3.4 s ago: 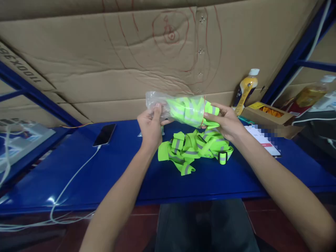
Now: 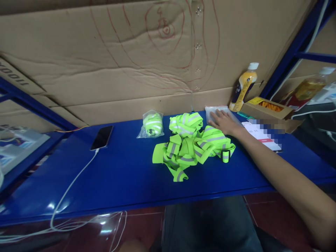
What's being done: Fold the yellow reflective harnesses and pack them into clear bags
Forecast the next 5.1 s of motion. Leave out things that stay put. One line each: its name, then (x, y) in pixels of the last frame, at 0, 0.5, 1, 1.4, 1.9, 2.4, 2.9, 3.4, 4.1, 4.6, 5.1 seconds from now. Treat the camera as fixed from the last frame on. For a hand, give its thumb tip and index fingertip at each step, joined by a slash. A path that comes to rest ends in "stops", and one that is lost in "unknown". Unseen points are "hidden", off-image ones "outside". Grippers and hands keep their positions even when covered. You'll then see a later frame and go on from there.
clear plastic bag: (217, 115) (219, 116) (219, 114) (231, 108) stops
yellow reflective harness: (153, 125) (153, 125) (153, 125) (155, 119) (199, 99) (202, 98) (199, 100) (197, 100) (198, 99) (203, 97) (201, 105)
clear plastic bag: (151, 125) (151, 125) (151, 125) (155, 119) (199, 98) (203, 96) (194, 94) (189, 93) (188, 91) (189, 87) (184, 89)
right hand: (208, 122)/(210, 113) (208, 122)/(210, 114) (213, 115)/(212, 109) (213, 111)/(210, 106) (218, 95)/(211, 96) (215, 100)/(212, 99) (215, 97)/(205, 98) (214, 100)/(205, 102) (212, 103)/(206, 103) (215, 99)/(208, 100) (210, 104)/(202, 108)

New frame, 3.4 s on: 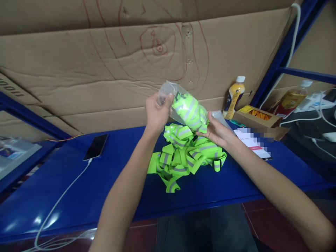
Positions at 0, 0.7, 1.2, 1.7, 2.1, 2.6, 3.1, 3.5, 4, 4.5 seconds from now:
yellow reflective harness: (190, 112) (190, 111) (194, 110) (193, 117) (194, 113) (202, 112) (207, 114) (188, 136) (188, 139) (188, 139)
clear plastic bag: (182, 105) (181, 103) (182, 100) (177, 102) (176, 100) (165, 94) (154, 88) (146, 84) (200, 96) (199, 104)
left hand: (176, 92)/(171, 105) (180, 96)/(174, 100) (181, 95)/(175, 96) (183, 100)/(172, 114) (186, 98)/(177, 102) unknown
right hand: (205, 111)/(198, 113) (203, 115)/(199, 114) (206, 111)/(200, 111) (201, 115)/(195, 118) (202, 118)/(197, 115) (208, 115)/(208, 113) (214, 114)/(213, 110) (190, 136)/(190, 131) (215, 107)/(212, 108) (219, 107)/(221, 102)

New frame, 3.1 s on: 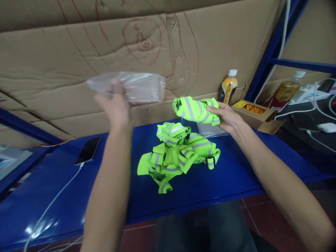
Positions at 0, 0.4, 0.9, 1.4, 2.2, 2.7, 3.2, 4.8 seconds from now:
yellow reflective harness: (196, 111) (179, 135) (178, 138) (178, 138) (178, 138) (174, 137) (165, 136) (164, 79)
clear plastic bag: (138, 86) (131, 82) (187, 92) (188, 100) (212, 113) (205, 117) (201, 122) (201, 122)
pile of yellow reflective harnesses: (177, 158) (177, 158) (177, 158) (177, 158) (177, 158) (171, 162) (163, 155) (153, 137)
right hand: (205, 110)/(204, 106) (182, 134)/(183, 129) (204, 102)/(203, 104) (209, 102)/(212, 97) (216, 99)/(219, 91) (202, 126)/(203, 116) (172, 159)/(171, 128) (181, 35)/(187, 48)

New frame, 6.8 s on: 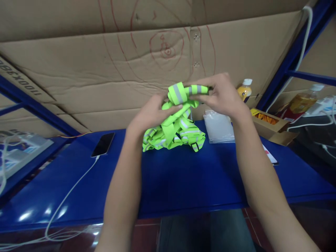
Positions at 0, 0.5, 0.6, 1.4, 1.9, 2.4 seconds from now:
yellow reflective harness: (181, 104) (180, 106) (181, 101) (176, 117) (172, 114) (182, 112)
left hand: (186, 107)/(180, 102) (186, 107)/(180, 104) (174, 104)/(171, 105) (173, 110)/(180, 99) (164, 103)/(169, 93) (167, 99)/(170, 87)
right hand: (188, 99)/(189, 91) (184, 105)/(193, 98) (189, 96)/(196, 91) (180, 113)/(178, 95) (190, 99)/(196, 96) (193, 112)/(191, 108)

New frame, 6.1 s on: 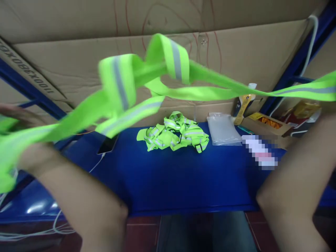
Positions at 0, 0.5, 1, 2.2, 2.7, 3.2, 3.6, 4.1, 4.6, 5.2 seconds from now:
yellow reflective harness: hidden hidden (188, 151) (194, 156) (195, 146) (195, 139) (189, 142) (193, 137) (193, 134) (195, 142)

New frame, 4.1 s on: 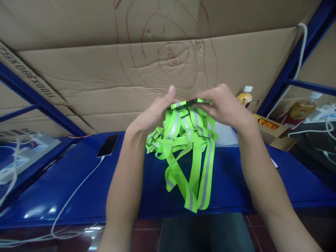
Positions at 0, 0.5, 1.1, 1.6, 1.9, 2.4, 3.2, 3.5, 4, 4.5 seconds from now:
yellow reflective harness: (190, 140) (190, 137) (192, 144) (191, 138) (190, 133) (195, 134) (182, 129) (185, 127) (189, 126) (183, 122)
left hand: (188, 98)/(184, 113) (189, 119)/(188, 101) (193, 123)/(191, 112) (189, 101)/(183, 112) (188, 113)/(183, 95) (197, 112)/(191, 106) (188, 121)/(182, 102) (192, 123)/(187, 104) (179, 90)/(183, 108) (185, 113)/(183, 103)
right hand: (192, 106)/(189, 109) (195, 117)/(190, 105) (189, 126)/(198, 125) (192, 109)/(193, 113) (188, 117)/(184, 106) (193, 120)/(195, 117) (189, 112)/(182, 101) (189, 121)/(192, 110) (189, 112)/(198, 112) (188, 129)/(185, 107)

